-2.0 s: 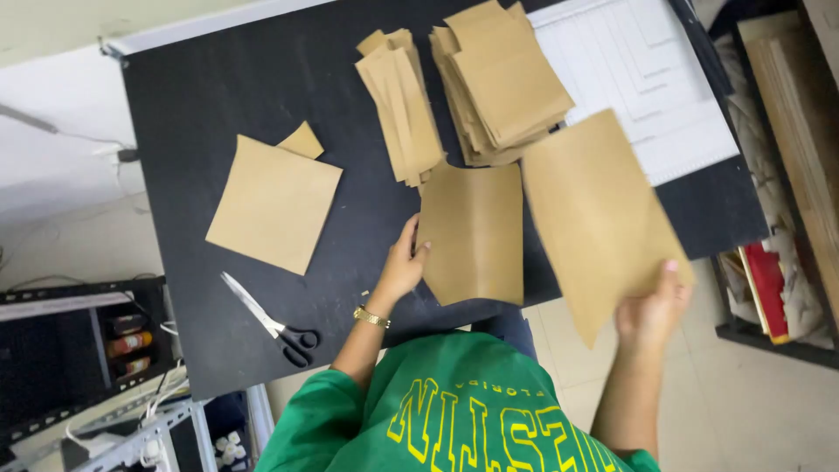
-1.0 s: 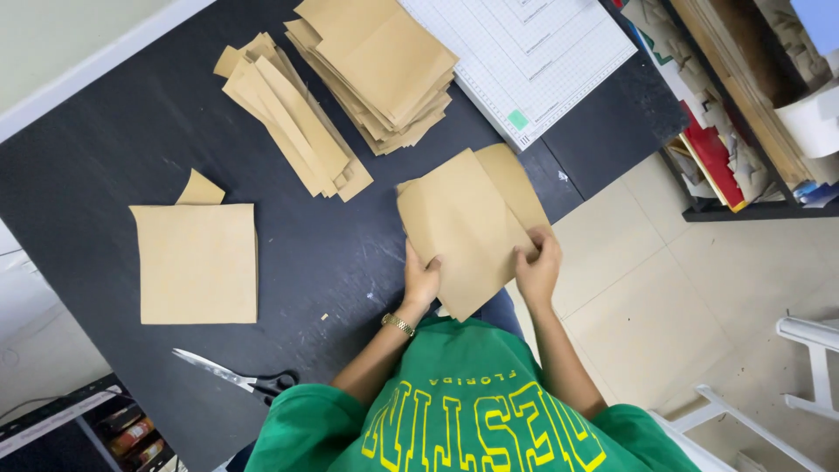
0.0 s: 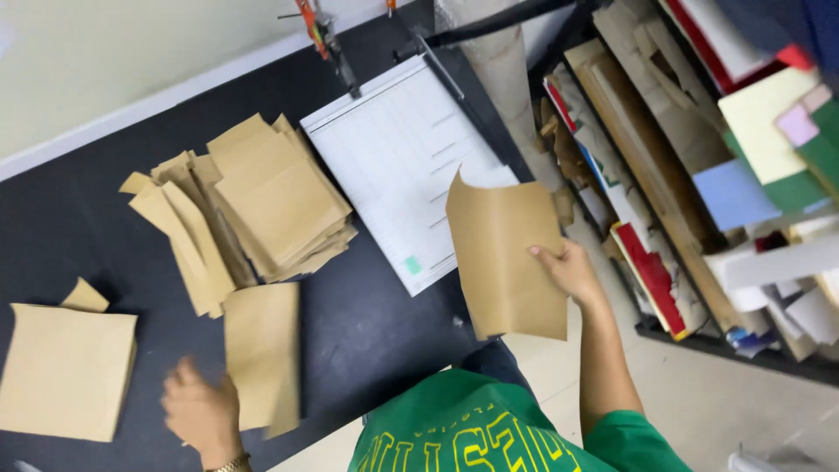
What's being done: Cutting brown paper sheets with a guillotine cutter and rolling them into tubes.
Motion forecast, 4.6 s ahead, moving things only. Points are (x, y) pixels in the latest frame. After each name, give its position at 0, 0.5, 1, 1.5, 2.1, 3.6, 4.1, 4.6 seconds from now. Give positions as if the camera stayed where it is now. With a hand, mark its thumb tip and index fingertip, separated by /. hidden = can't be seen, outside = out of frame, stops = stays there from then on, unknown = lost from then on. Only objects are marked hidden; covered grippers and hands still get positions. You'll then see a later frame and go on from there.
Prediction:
brown paper sheet: (507, 260) (536, 220) (473, 121) (464, 103) (453, 113) (439, 107) stops
guillotine blade arm with black handle: (524, 13) (524, 13) (524, 13) (524, 13) (524, 13) (541, 217) (539, 205) (580, 162)
left hand: (223, 377)/(186, 361) (499, 234)/(497, 207) (455, 137)/(439, 111) (455, 121)/(430, 99) (457, 118)/(432, 93) (521, 88)/(528, 84) (498, 87)/(504, 92) (422, 73)/(410, 75)
right hand: (533, 249)/(533, 248) (562, 198)/(561, 185) (498, 90)/(503, 88) (503, 57)/(504, 35) outside (580, 251)/(579, 230) (579, 244)/(579, 223) (627, 198)/(622, 172)

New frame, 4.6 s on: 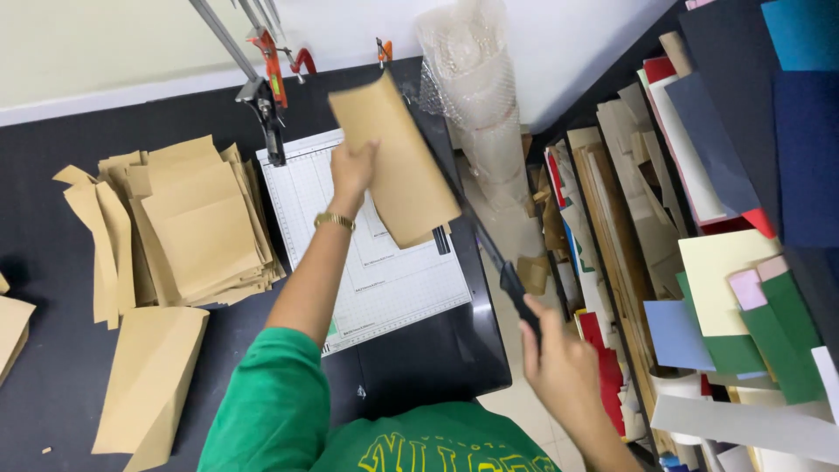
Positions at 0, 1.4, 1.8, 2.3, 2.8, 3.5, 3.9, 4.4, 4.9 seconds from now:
brown paper sheet: (397, 164) (405, 270) (410, 270) (391, 308) (447, 300) (430, 219) (412, 154) (410, 144) (411, 145)
guillotine blade arm with black handle: (505, 269) (511, 169) (511, 169) (511, 169) (511, 169) (511, 169) (511, 169) (511, 169) (490, 238)
left hand: (379, 137)/(370, 133) (387, 273)/(386, 270) (398, 280)/(396, 273) (362, 315)/(373, 292) (404, 291)/(415, 260) (419, 239)/(411, 208) (403, 168)/(396, 140) stops
right hand: (520, 331)/(523, 303) (427, 283)/(426, 277) (427, 287)/(427, 279) (441, 290)/(456, 260) (480, 259)/(480, 260) (479, 176)/(480, 181) (456, 133)/(461, 117) (492, 76)/(497, 61) (502, 289)/(505, 264)

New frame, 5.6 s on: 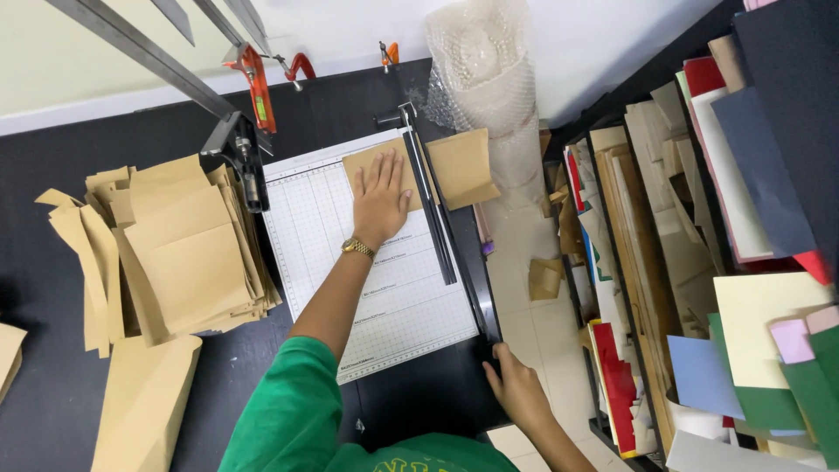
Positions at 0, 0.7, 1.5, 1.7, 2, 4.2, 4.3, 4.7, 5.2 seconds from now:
brown paper sheet: (383, 180) (379, 188) (420, 354) (442, 372) (484, 405) hidden hidden hidden (481, 339)
guillotine blade arm with black handle: (472, 302) (525, 247) (491, 200) stops
bunch of brown paper offcuts: (463, 168) (463, 168) (463, 168) (463, 168) (463, 168) (499, 220) (507, 229) (522, 225) (522, 228)
left hand: (411, 188)/(402, 155) (409, 196)/(398, 162) (438, 380)/(433, 340) (443, 395)/(433, 347) (473, 399)/(470, 367) unknown
right hand: (485, 367)/(495, 357) (590, 258)/(569, 224) (456, 364)/(457, 357) (464, 377)/(466, 364) (511, 391)/(505, 376) (506, 227)/(509, 233) (515, 240)/(516, 245) (525, 229)/(529, 231) (525, 238)/(524, 237)

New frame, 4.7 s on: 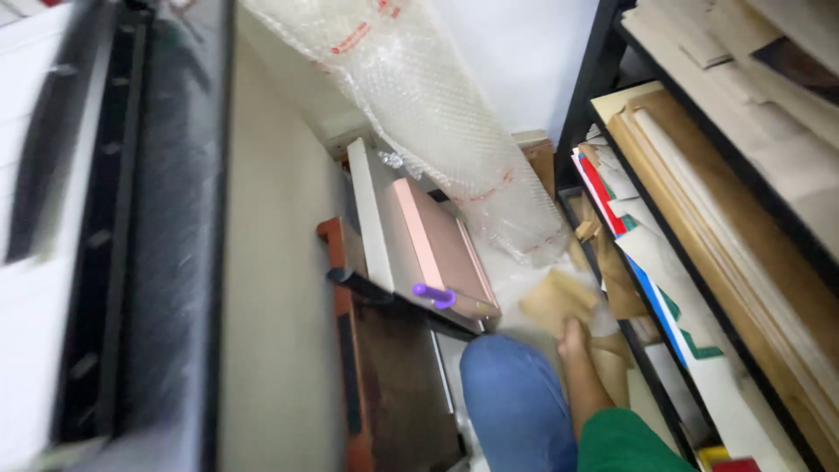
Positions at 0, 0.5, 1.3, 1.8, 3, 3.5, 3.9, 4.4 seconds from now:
bunch of brown paper offcuts: (557, 303) (530, 298) hidden hidden hidden hidden hidden hidden
right hand: (562, 308)/(573, 313) (539, 313)/(542, 313) unknown

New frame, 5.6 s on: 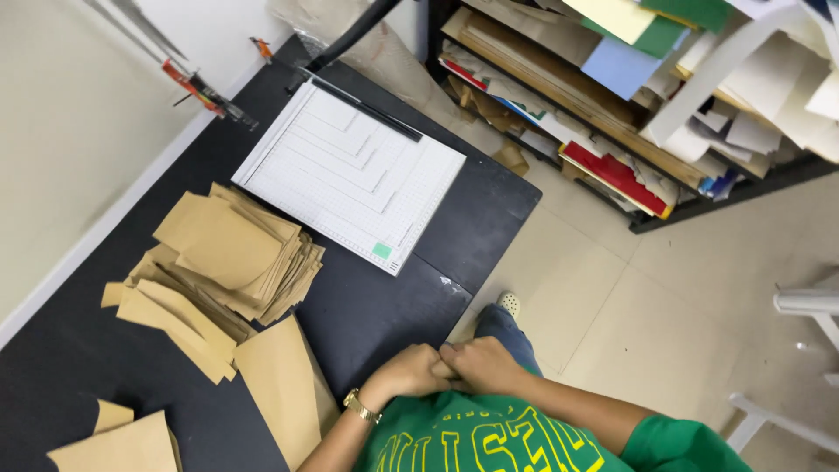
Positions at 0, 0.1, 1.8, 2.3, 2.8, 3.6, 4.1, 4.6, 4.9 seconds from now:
brown paper sheet with slanted edge: (286, 389) (286, 389) (286, 389) (286, 389) (348, 355) (463, 156) (407, 129) (363, 107) (358, 103)
left hand: (452, 383)/(430, 377) (449, 382)/(436, 356) unknown
right hand: (451, 377)/(454, 361) (447, 382)/(456, 365) (452, 248)/(448, 216) (329, 337)/(314, 320) (390, 323)/(391, 318) (493, 168)/(502, 138) (446, 149)/(447, 127) (416, 118)/(410, 107) (413, 114)/(404, 101)

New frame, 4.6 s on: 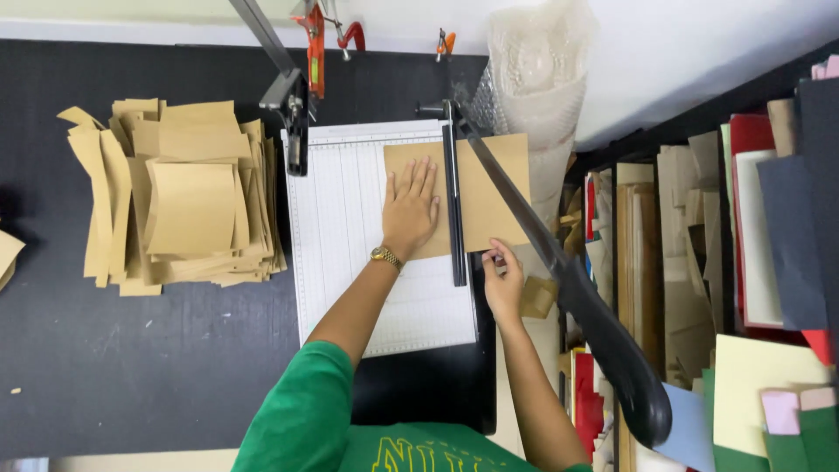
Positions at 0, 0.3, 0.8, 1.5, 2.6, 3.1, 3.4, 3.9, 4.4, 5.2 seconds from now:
brown paper sheet with slanted edge: (458, 195) (459, 187) (462, 187) (459, 185) (420, 184) (420, 184) (420, 184) (420, 184) (425, 189) (406, 342)
guillotine blade arm with black handle: (561, 269) (561, 269) (561, 269) (549, 300) (489, 328) (484, 323) (486, 319) (516, 343) (569, 259) (578, 207)
rectangular brown paper piece: hidden hidden hidden hidden (505, 172) (496, 176) (501, 173) (465, 149) (384, 187) (348, 330)
left hand: (438, 197)/(436, 165) (438, 187)/(437, 153) (440, 184)/(438, 151) (437, 187)/(434, 153) (511, 220)/(539, 176) (504, 219)/(533, 194) (507, 224)/(542, 192) (486, 205)/(521, 181) (422, 231)/(435, 202) (350, 383)/(379, 379)
right hand: (484, 256)/(492, 240) (485, 253)/(492, 233) (644, 300)/(612, 247) (596, 376)/(589, 344) (485, 415)/(500, 376) (479, 410)/(494, 372) (479, 400)/(495, 364) (515, 427)/(529, 366) (623, 336)/(596, 313) (424, 382)/(414, 381)

